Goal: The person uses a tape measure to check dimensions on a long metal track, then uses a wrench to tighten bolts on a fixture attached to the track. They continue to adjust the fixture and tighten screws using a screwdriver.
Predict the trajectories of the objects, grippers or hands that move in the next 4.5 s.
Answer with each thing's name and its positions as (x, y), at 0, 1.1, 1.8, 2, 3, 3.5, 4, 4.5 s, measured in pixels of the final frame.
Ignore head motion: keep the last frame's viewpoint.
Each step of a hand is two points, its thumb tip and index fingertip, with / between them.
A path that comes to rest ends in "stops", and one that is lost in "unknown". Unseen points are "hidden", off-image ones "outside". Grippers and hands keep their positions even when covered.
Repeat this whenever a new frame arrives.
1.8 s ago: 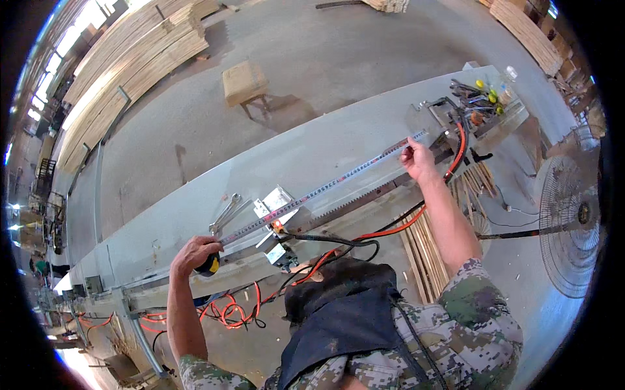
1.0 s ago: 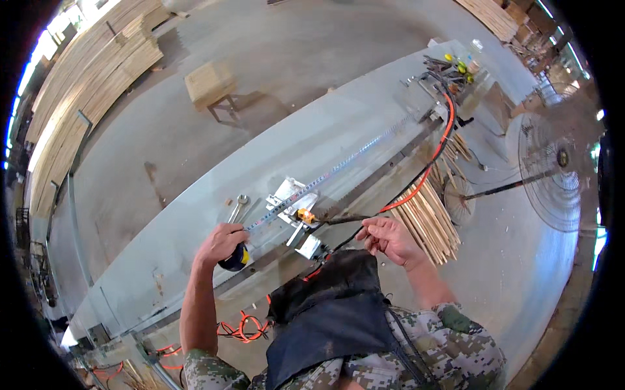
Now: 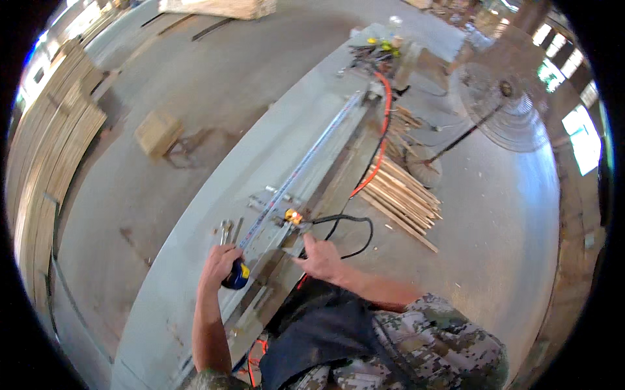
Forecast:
metal sliding fixture with yellow switch: (289, 215) (289, 217) (286, 220) (286, 220) (284, 220) (278, 222) (277, 220) (282, 221)
right hand: (295, 259)/(307, 243) (291, 261)/(302, 241) (291, 263)/(301, 244) (291, 264)/(302, 243) (289, 265)/(299, 247) stops

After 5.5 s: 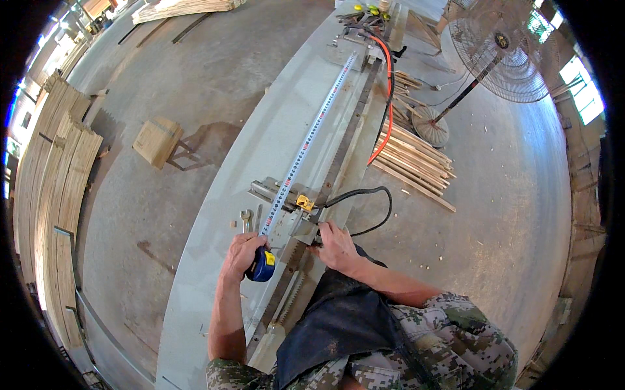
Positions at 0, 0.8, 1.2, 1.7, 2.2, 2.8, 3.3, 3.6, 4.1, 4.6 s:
blue and yellow tape measure: (261, 265) (252, 273) (210, 308) (213, 310) (211, 313) (206, 317) stops
metal sliding fixture with yellow switch: (301, 203) (301, 202) (304, 199) (305, 197) (308, 196) (304, 198) (303, 206) (300, 219) (303, 209) (309, 208)
left hand: (262, 239)/(266, 249) (245, 249)/(252, 254) (192, 287)/(199, 286) (191, 296)/(198, 294) (189, 298)/(194, 298) (184, 303)/(179, 304) (310, 244)/(323, 241) (309, 243)/(318, 246) (312, 234)/(316, 239) (317, 236)/(318, 241)
right hand: (313, 247)/(320, 228) (314, 246)/(321, 225) (316, 244)/(323, 224) (315, 241)/(322, 221) (316, 240)/(325, 220) (313, 241)/(323, 221) (326, 239)/(322, 227) (322, 242)/(321, 238) (324, 236)/(326, 235) (277, 239)/(277, 233)

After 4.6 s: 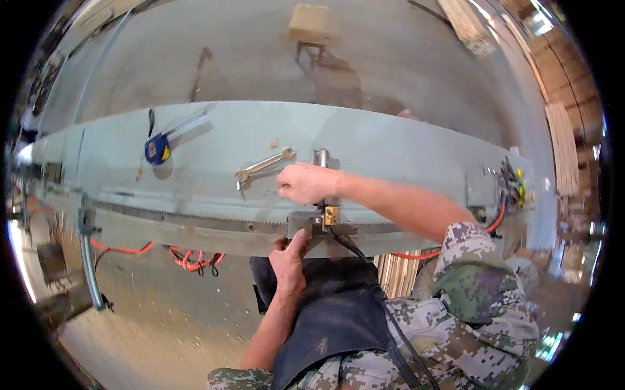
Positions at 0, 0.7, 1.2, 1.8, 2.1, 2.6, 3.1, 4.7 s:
metal sliding fixture with yellow switch: (326, 212) (342, 216) (340, 216) (335, 219) (322, 204) (322, 197) (327, 194) (328, 209)
left hand: (302, 233)/(295, 233) (319, 235)/(309, 235) (319, 235)/(302, 233) (311, 233)/(302, 226) (305, 234)/(298, 234) (289, 206)/(288, 208) (297, 208)/(301, 209) (301, 248)/(301, 238)
right hand: (283, 194)/(287, 191) (301, 216)/(301, 211) (297, 213)/(299, 214) (296, 224)/(302, 215) (313, 221)/(316, 214) (312, 215)/(316, 210) (316, 211)/(318, 207) (314, 226)/(319, 219)

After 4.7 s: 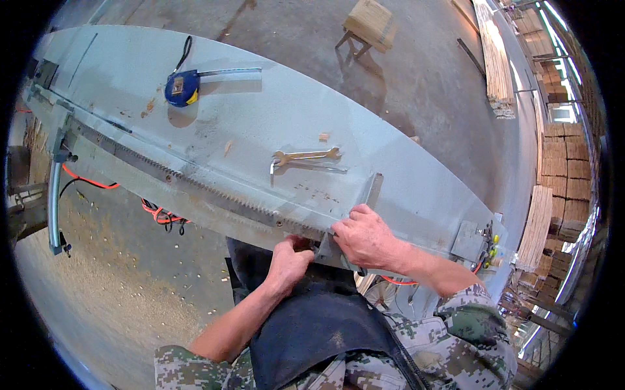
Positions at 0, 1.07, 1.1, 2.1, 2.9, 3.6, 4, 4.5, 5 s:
metal sliding fixture with yellow switch: (353, 226) (350, 224) (349, 224) (346, 221) (338, 218) (340, 218) (335, 214) (342, 221) (354, 230)
left hand: (312, 253)/(311, 241) (326, 250)/(318, 232) (327, 251)/(318, 231) (323, 238)/(315, 225) (303, 234)/(308, 223) (301, 237)/(303, 229) (305, 234)/(309, 211) (310, 240)/(312, 223) (325, 231)/(328, 224)
right hand: (338, 241)/(345, 236) (338, 241)/(341, 235) (338, 241)/(341, 234) (357, 238)/(359, 226) (319, 239)/(315, 236) (318, 233)/(319, 227) (310, 231)/(313, 225) (307, 263)/(314, 253) (326, 164)/(335, 170)

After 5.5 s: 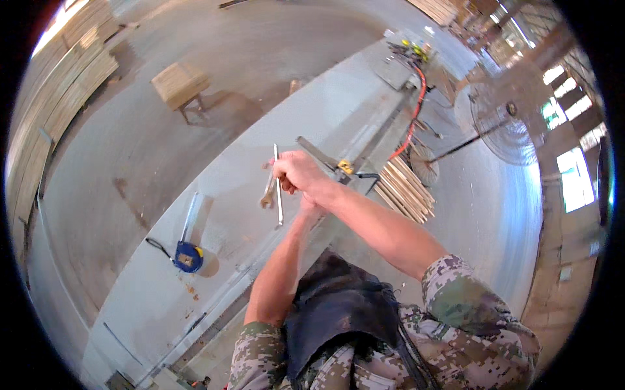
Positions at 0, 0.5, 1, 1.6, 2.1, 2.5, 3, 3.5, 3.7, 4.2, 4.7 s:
metal sliding fixture with yellow switch: (341, 168) (328, 168) stops
long silver hex key: (278, 187) (370, 238) (356, 226) (352, 217) (346, 222) (346, 216) (353, 216) (350, 226) (347, 224) (342, 226) (369, 242)
left hand: (334, 185)/(332, 183) (335, 200)/(328, 197) (334, 200)/(324, 199) (335, 200)/(324, 199) (335, 200)/(324, 199) stops
right hand: (283, 168)/(282, 172) (373, 254)/(370, 255) (371, 239)/(371, 239) (370, 233)/(372, 228) (365, 231)/(362, 237) (363, 226)/(364, 231) (367, 224)/(366, 237) (365, 238)/(365, 239) (362, 237)/(365, 239) (360, 237)/(358, 245) (370, 243)/(367, 253)

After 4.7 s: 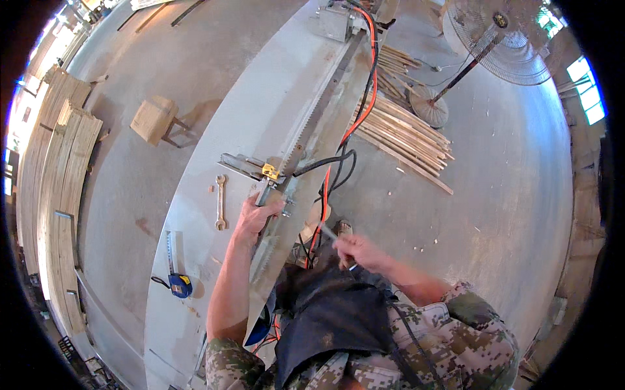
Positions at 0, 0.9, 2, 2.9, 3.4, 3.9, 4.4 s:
long silver hex key: (335, 239) (321, 208) (319, 198) (322, 195) (324, 203) (329, 181) (329, 181)
left hand: (282, 201)/(278, 200) (286, 203)/(281, 201) (286, 203)/(283, 200) (285, 206)/(283, 204) (282, 211)/(280, 207) (272, 209)/(260, 201) (186, 281)/(172, 278)
right hand: (334, 241)/(335, 251) (319, 205)/(324, 206) (310, 200)/(316, 202) (325, 135)/(340, 121) (333, 146)/(344, 125) (333, 138)/(341, 128) (333, 156)/(340, 133)

